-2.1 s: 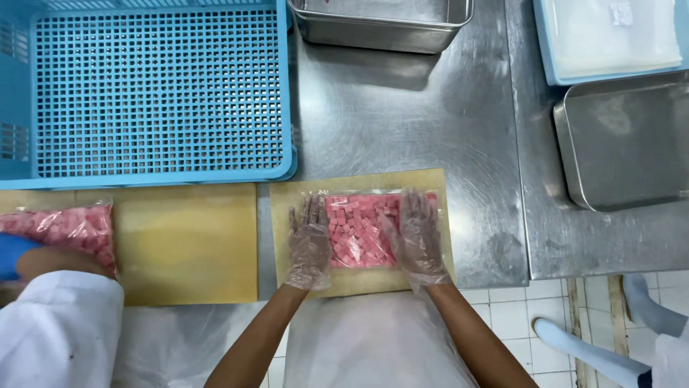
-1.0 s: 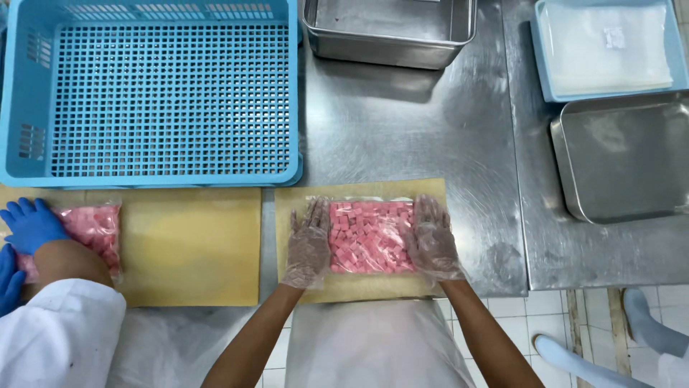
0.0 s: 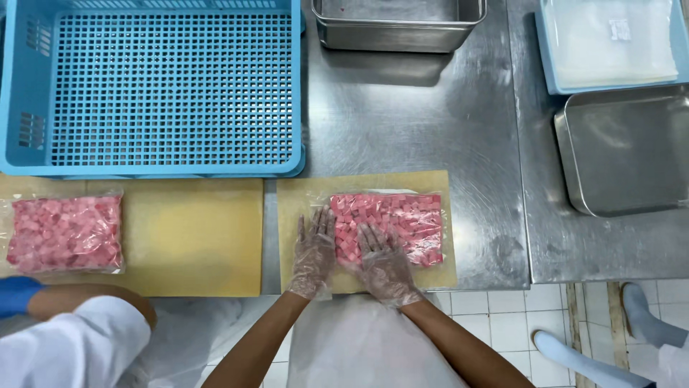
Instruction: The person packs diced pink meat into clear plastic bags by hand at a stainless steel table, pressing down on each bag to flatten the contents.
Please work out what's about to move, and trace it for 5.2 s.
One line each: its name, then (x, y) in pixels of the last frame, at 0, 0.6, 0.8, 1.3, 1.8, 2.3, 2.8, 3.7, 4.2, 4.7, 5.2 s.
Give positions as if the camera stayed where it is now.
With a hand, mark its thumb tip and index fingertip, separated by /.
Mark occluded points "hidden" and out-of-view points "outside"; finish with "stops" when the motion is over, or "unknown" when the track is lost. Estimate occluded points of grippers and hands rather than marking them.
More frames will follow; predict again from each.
left hand: (329, 249)/(332, 213) (325, 233)/(328, 196) (326, 228)/(328, 194) (332, 224)/(329, 197) (328, 228)/(328, 196) stops
right hand: (342, 263)/(356, 229) (371, 234)/(380, 208) (362, 227)/(370, 202) (397, 213)/(411, 193) (436, 204)/(439, 205) (415, 205)/(426, 203) (416, 209)/(417, 193) (440, 204)/(441, 204) (424, 213)/(432, 214) (431, 217)/(439, 221) (426, 217)/(436, 208)

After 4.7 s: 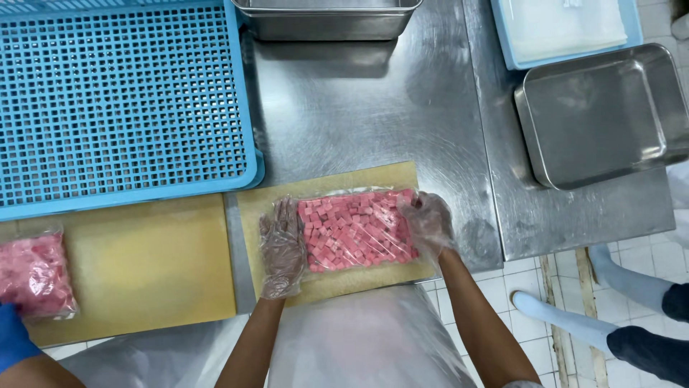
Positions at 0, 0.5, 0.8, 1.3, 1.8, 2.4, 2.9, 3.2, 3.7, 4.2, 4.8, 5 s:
right hand: (400, 211)/(409, 214) (395, 214)/(404, 202) (392, 240)/(400, 227) (405, 256)/(405, 256) (406, 252)/(407, 247) (401, 250)/(405, 250) (395, 257)/(398, 251) (393, 256)/(400, 254) (392, 250)/(396, 244) (390, 249)/(402, 243) (390, 241)/(395, 241) (389, 250)/(396, 240)

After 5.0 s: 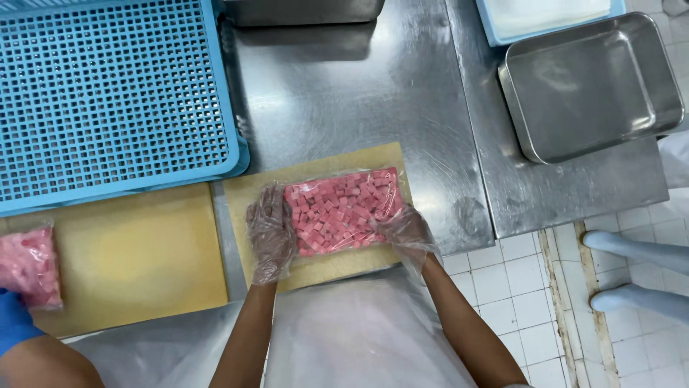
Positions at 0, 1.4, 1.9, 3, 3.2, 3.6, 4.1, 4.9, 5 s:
left hand: (287, 218)/(279, 185) (282, 196)/(269, 178) (259, 188)/(250, 189) (326, 227)/(310, 188) (332, 233)/(313, 191) (317, 219)/(302, 189) (289, 221)/(280, 198) (285, 222)/(275, 199) (282, 226)/(275, 199)
right hand: (379, 230)/(386, 220) (412, 196)/(412, 203) (389, 197)/(391, 197) (342, 220)/(360, 181) (347, 224)/(362, 184) (347, 241)/(366, 196) (337, 243)/(342, 209) (368, 223)/(352, 222) (372, 224)/(354, 221)

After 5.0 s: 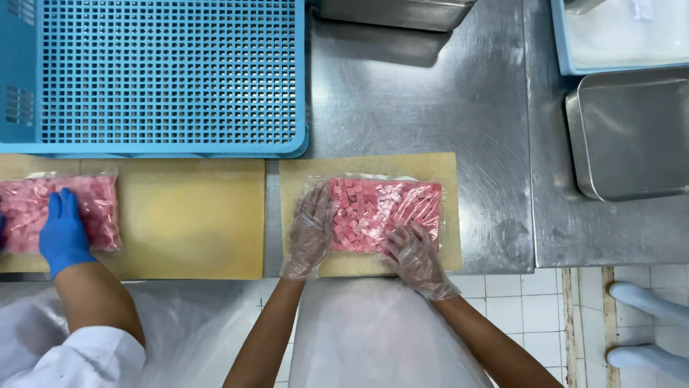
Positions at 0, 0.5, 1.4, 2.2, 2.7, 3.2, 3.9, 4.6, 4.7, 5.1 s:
clear plastic bag of diced pink meat: (377, 216) (377, 216) (377, 216) (377, 216) (377, 216) (377, 216) (377, 216) (377, 217) (377, 216) (382, 202)
left hand: (330, 216)/(329, 188) (324, 217)/(326, 188) (322, 217)/(327, 190) (329, 218)/(326, 188) (324, 219)/(326, 187) (323, 220)/(328, 184) (342, 209)/(342, 187) (322, 180)/(315, 176) (325, 176)/(321, 176) (316, 175)/(321, 174)
right hand: (416, 231)/(397, 224) (379, 262)/(379, 243) (407, 228)/(385, 224) (407, 237)/(392, 228) (378, 259)/(376, 232) (370, 256)/(374, 232) (378, 235)/(360, 224) (436, 191)/(444, 187) (438, 188)/(441, 187) (453, 169)/(452, 169)

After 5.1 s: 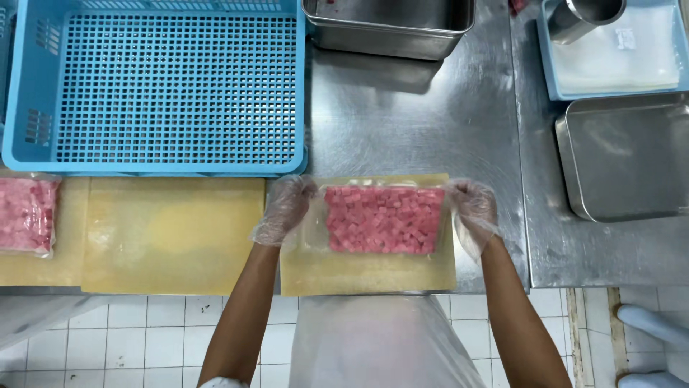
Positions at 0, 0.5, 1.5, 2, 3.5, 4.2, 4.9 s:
clear plastic bag of diced pink meat: (377, 219) (370, 230) stops
left hand: (314, 193)/(319, 191) (310, 259)/(316, 244) (321, 235)/(319, 201) (320, 229)/(322, 196) (330, 254)/(327, 232) (328, 236)/(321, 214) (327, 229)/(318, 205)
right hand: (445, 187)/(445, 187) (448, 271)/(438, 266) (387, 237)/(393, 211) (364, 234)/(376, 201) (345, 244)/(341, 218) (373, 204)/(352, 197) (373, 202)/(353, 193)

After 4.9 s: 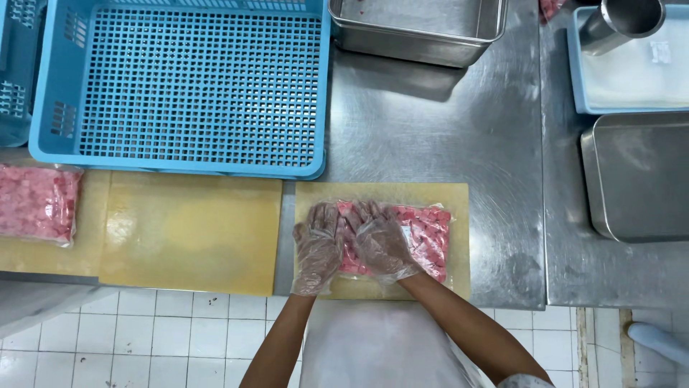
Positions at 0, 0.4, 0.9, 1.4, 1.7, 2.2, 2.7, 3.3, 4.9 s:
left hand: (343, 237)/(334, 211) (333, 230)/(330, 218) (339, 224)/(331, 213) (337, 239)/(335, 229) (336, 236)/(328, 223) (338, 233)/(339, 221) (335, 231)/(336, 219) (340, 252)/(339, 221) (339, 240)/(341, 205)
right hand: (391, 211)/(370, 202) (390, 207)/(371, 197) (385, 212)/(366, 202) (358, 252)/(348, 232) (389, 232)/(373, 224) (383, 227)/(368, 219) (380, 235)/(362, 230) (375, 241)/(355, 230) (352, 237)/(355, 211)

